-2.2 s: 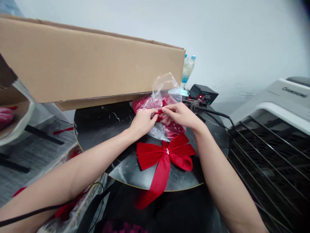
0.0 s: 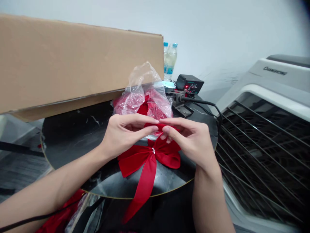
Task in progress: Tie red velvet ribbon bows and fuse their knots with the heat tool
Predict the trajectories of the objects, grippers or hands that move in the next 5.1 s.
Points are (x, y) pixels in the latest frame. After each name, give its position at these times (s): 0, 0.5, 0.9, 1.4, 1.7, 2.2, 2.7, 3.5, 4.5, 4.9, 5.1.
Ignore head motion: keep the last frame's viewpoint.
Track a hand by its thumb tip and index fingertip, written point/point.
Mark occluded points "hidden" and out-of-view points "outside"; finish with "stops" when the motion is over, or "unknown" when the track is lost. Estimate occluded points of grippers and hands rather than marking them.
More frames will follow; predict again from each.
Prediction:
red velvet ribbon bow: (153, 151) (153, 151) (153, 151) (153, 151) (153, 151) (159, 149) (159, 157) (168, 130) (168, 122) (165, 128) (162, 130)
short red velvet strip: (159, 126) (160, 128) (161, 130) (160, 133) (198, 140) (176, 172) (201, 141) (181, 140) (166, 208) (176, 171) (204, 176)
left hand: (157, 129)/(158, 122) (156, 130)/(158, 124) (158, 130)/(160, 123) (159, 132)/(162, 131) (157, 179)/(157, 151) (162, 149)/(167, 140) (163, 164)/(164, 148) (166, 131)/(171, 130) (165, 121)/(161, 123) (169, 131)/(167, 133) (164, 130)/(165, 134)
right hand: (164, 129)/(160, 121) (163, 132)/(160, 126) (161, 137)/(159, 130) (163, 137)/(161, 137) (203, 149)/(200, 147) (181, 176)/(178, 176) (203, 149)/(201, 150) (179, 147)/(176, 146) (177, 201)/(175, 205) (186, 173)/(179, 172) (209, 173)/(204, 175)

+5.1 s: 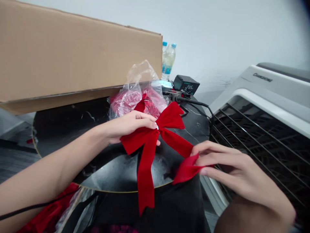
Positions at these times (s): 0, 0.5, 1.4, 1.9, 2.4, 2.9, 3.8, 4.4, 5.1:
red velvet ribbon bow: (157, 127) (161, 136) (168, 133) (167, 130) (168, 130) (167, 130) (169, 132) (168, 140) (171, 135)
short red velvet strip: (193, 170) (199, 152) (166, 130) (166, 129) (166, 130) (167, 130) (168, 131) (169, 140) (172, 135)
left hand: (159, 128)/(159, 132) (166, 144)/(167, 147) (169, 129)/(163, 130) (170, 129)/(161, 128) (170, 129)/(164, 125) (167, 128)/(164, 125) (168, 128)/(163, 122) (168, 135)/(163, 130) (168, 142)/(166, 126)
right hand: (198, 168)/(193, 170) (204, 153)/(199, 155) (166, 136)/(165, 139) (169, 136)/(167, 139) (170, 137)/(170, 140) (169, 137)/(170, 143) (170, 139)/(170, 145) (172, 142)/(178, 151) (174, 139)/(176, 143)

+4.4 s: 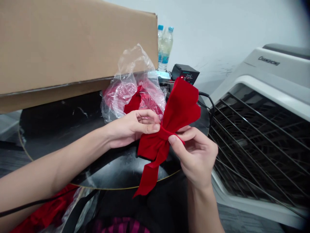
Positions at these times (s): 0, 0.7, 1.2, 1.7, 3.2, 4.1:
red velvet ribbon bow: (165, 133) (168, 128) (171, 126) (164, 134) (163, 132) (159, 140)
short red velvet strip: (166, 133) (170, 127) (173, 129) (165, 134) (167, 134) (159, 139)
left hand: (165, 128)/(159, 122) (165, 135)/(163, 118) (167, 125)/(163, 139) (166, 133)/(160, 133) (165, 133)/(159, 118) (160, 144)/(157, 125)
right hand: (169, 135)/(176, 145) (172, 131)/(174, 135) (175, 132)/(178, 137) (175, 150)/(166, 140) (180, 142)/(171, 135) (168, 146)/(161, 145)

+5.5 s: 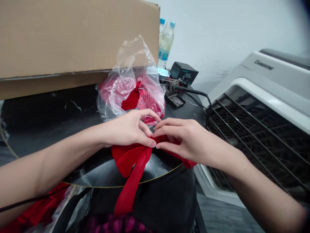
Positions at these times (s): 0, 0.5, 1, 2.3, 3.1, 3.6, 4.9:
red velvet ribbon bow: (153, 140) (158, 136) (158, 134) (170, 128) (162, 115) (163, 118) (171, 136)
short red velvet strip: (154, 139) (159, 135) (159, 133) (173, 127) (167, 111) (170, 116) (173, 131)
left hand: (158, 147)/(162, 124) (161, 135)/(163, 120) (161, 133)/(161, 119) unknown
right hand: (158, 144)/(154, 141) (168, 143)/(161, 140) (172, 148)/(165, 145) (181, 129)/(175, 128) (172, 110)/(175, 106) (168, 118)/(171, 118) (182, 156)/(180, 165)

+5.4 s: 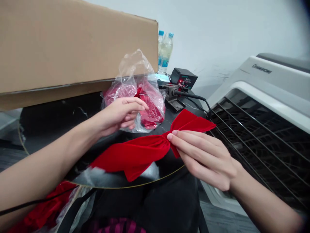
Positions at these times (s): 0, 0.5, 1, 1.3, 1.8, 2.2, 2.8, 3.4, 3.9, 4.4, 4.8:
red velvet ribbon bow: (167, 138) (164, 142) (163, 141) (161, 143) (157, 145) (157, 149) (158, 147) (159, 131) (161, 129) (158, 123) (157, 123)
short red velvet strip: (168, 138) (165, 143) (163, 139) (161, 141) (157, 143) (156, 147) (157, 145) (160, 131) (162, 130) (159, 123) (159, 123)
left hand: (150, 111)/(148, 116) (168, 139)/(166, 140) (164, 149)/(158, 136) (162, 149)/(159, 140) (161, 148)/(158, 123) (162, 159)/(163, 128) (159, 155)/(160, 140) (159, 135)/(160, 132) (166, 132)/(161, 130) (160, 126)/(158, 123) (162, 124)/(159, 125)
right hand: (175, 153)/(179, 162) (173, 158)/(175, 161) (181, 157)/(168, 156) (174, 154)/(165, 148) (163, 150)/(160, 148) (157, 151)/(160, 150) (160, 144)/(156, 147) (166, 141)/(168, 137) (173, 137)/(168, 139) (163, 128)/(164, 128) (168, 129)/(162, 126)

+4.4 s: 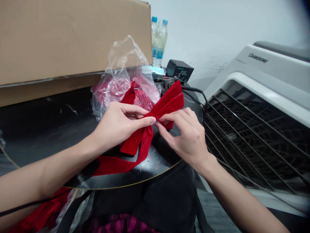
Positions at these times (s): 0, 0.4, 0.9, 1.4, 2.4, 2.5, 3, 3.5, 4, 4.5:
red velvet ribbon bow: (154, 118) (153, 119) (152, 116) (152, 112) (149, 108) (149, 108) (141, 107) (131, 110) (128, 105) (141, 120)
short red velvet strip: (155, 118) (155, 119) (153, 117) (153, 112) (150, 108) (150, 108) (142, 107) (133, 110) (130, 105) (143, 119)
left hand: (156, 121)/(154, 118) (158, 119)/(155, 120) (156, 117)/(153, 116) (155, 115)/(153, 112) (151, 110)/(149, 106) (151, 109)/(149, 106) (145, 108)/(142, 109) (133, 112)/(132, 112) (130, 106)/(128, 108) (143, 120)/(144, 123)
right hand: (160, 124)/(160, 123) (165, 124)/(159, 122) (152, 127)/(150, 132) (149, 140)/(152, 138) (150, 119)/(147, 119) (151, 120)/(147, 120) (165, 123)/(171, 114) (151, 135)/(154, 128) (186, 173)/(180, 166) (147, 126)/(146, 127)

